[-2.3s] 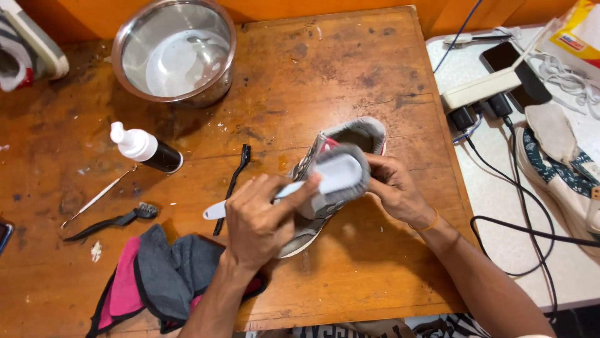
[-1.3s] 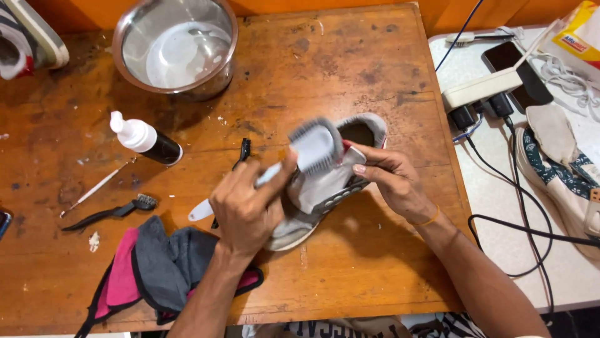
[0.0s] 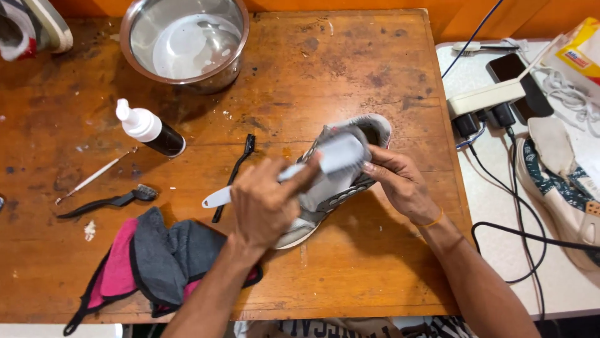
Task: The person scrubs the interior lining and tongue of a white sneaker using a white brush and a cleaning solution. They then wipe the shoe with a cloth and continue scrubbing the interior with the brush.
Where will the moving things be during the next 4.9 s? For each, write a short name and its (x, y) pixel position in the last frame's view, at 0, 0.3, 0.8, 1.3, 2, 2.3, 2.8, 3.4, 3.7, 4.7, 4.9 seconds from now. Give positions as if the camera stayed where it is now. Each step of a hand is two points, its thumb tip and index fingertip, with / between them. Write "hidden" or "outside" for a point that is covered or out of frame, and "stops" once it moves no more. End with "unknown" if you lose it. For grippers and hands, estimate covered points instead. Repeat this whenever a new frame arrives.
white scrub brush with grey bristles: (295, 172) (295, 172) (302, 182) (295, 175) (277, 167) (279, 166) (289, 167) (282, 165) (277, 165) (285, 171) (271, 165)
left hand: (299, 172)/(318, 154) (296, 172)/(317, 156) (306, 182)/(322, 163) (297, 182)/(316, 163) (287, 173)/(302, 162) (292, 172)/(309, 155) (301, 172)/(315, 153) (284, 169)/(306, 157) (288, 173)/(307, 163) (284, 175)/(306, 159) (281, 170)/(301, 152)

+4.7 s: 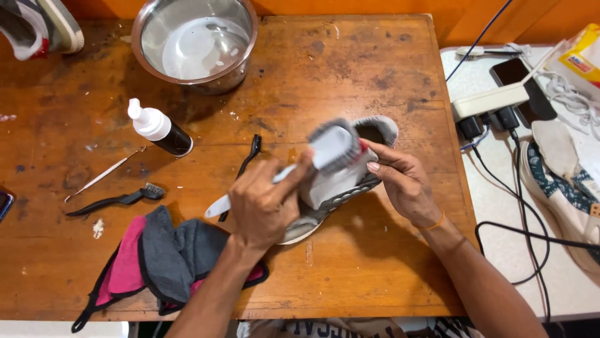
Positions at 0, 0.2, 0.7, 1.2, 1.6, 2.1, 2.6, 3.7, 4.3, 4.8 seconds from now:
white scrub brush with grey bristles: (291, 169) (277, 163) (285, 166) (285, 172) (295, 172) (274, 162) (281, 163) (259, 159) (307, 182) (301, 174)
left hand: (289, 173)/(311, 158) (287, 168)/(307, 151) (292, 169)/(314, 153) (294, 173)/(311, 155) (297, 174)/(310, 167) (286, 167)/(300, 152) (289, 171)/(305, 167) (275, 161)/(288, 149) (310, 184)/(322, 164) (308, 177)/(315, 154)
right hand: (371, 166)/(357, 138) (371, 165)/(358, 135) (364, 169)/(353, 144) (357, 174)/(345, 162) (366, 165)/(354, 135) (367, 164)/(356, 134) (367, 164)/(358, 136) (370, 163)/(359, 134) (369, 167)/(360, 138) (372, 165)/(364, 135)

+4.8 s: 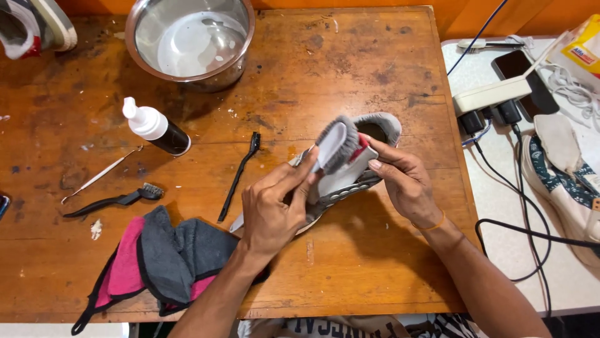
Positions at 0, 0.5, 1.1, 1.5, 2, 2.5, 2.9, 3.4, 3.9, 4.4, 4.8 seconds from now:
white scrub brush with grey bristles: (300, 176) (295, 174) (280, 167) (303, 180) (293, 174) (280, 168) (300, 181) (258, 161) (246, 164) (258, 171) (298, 152)
white and grey sneaker with red tongue label: (337, 176) (338, 176) (335, 175) (336, 175) (337, 177) (336, 177) (333, 176) (332, 177) (321, 183) (314, 185) (318, 187)
left hand: (307, 178)/(315, 154) (307, 177)/(314, 153) (297, 172)/(308, 157) (304, 176)/(317, 166) (297, 171)/(314, 154) (291, 171)/(308, 153) (298, 177)/(317, 163) (264, 161)/(280, 142) (258, 161)/(254, 137) (287, 177)/(280, 157) (316, 160)/(313, 174)
right hand: (373, 164)/(364, 133) (371, 164)/(362, 133) (373, 163)/(362, 134) (368, 164)/(356, 134) (369, 166)/(358, 139) (366, 166)/(356, 137) (369, 165)/(360, 133) (371, 165)/(361, 133) (334, 165)/(345, 130) (333, 164)/(324, 164) (328, 177)/(320, 191)

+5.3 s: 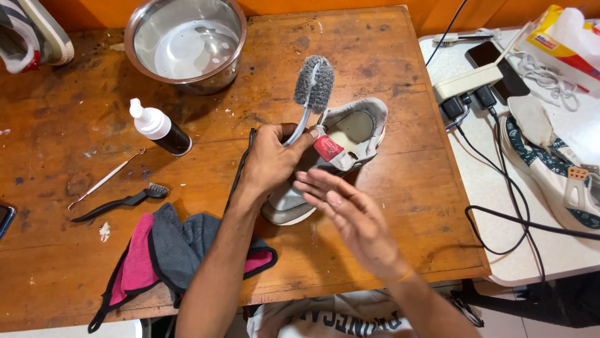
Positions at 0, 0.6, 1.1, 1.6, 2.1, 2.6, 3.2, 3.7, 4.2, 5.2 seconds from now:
white scrub brush with grey bristles: (300, 127) (305, 146) (303, 172) (309, 163) (309, 165) (313, 201) (312, 200) (317, 193) (320, 165) (301, 173)
white and grey sneaker with red tongue label: (325, 161) (330, 162) (340, 149) (343, 149) (341, 144) (344, 152) (344, 150) (348, 150) stops
left hand: (318, 132)/(316, 149) (315, 151)/(316, 160) (307, 178)/(329, 142) (304, 178)/(327, 137) (311, 184)/(333, 140) (312, 199)/(336, 157) (313, 203)/(334, 160) (314, 196)/(340, 153) (318, 181)/(336, 140) (306, 175)/(320, 143)
right hand: (329, 193)/(310, 169) (346, 151)/(337, 146) (350, 149)/(342, 146) (343, 152)/(333, 149) (347, 152)/(339, 155) (353, 155)/(344, 160) (351, 154)/(341, 153) (353, 156)/(343, 159) (346, 163)/(338, 157) (346, 150)/(344, 147)

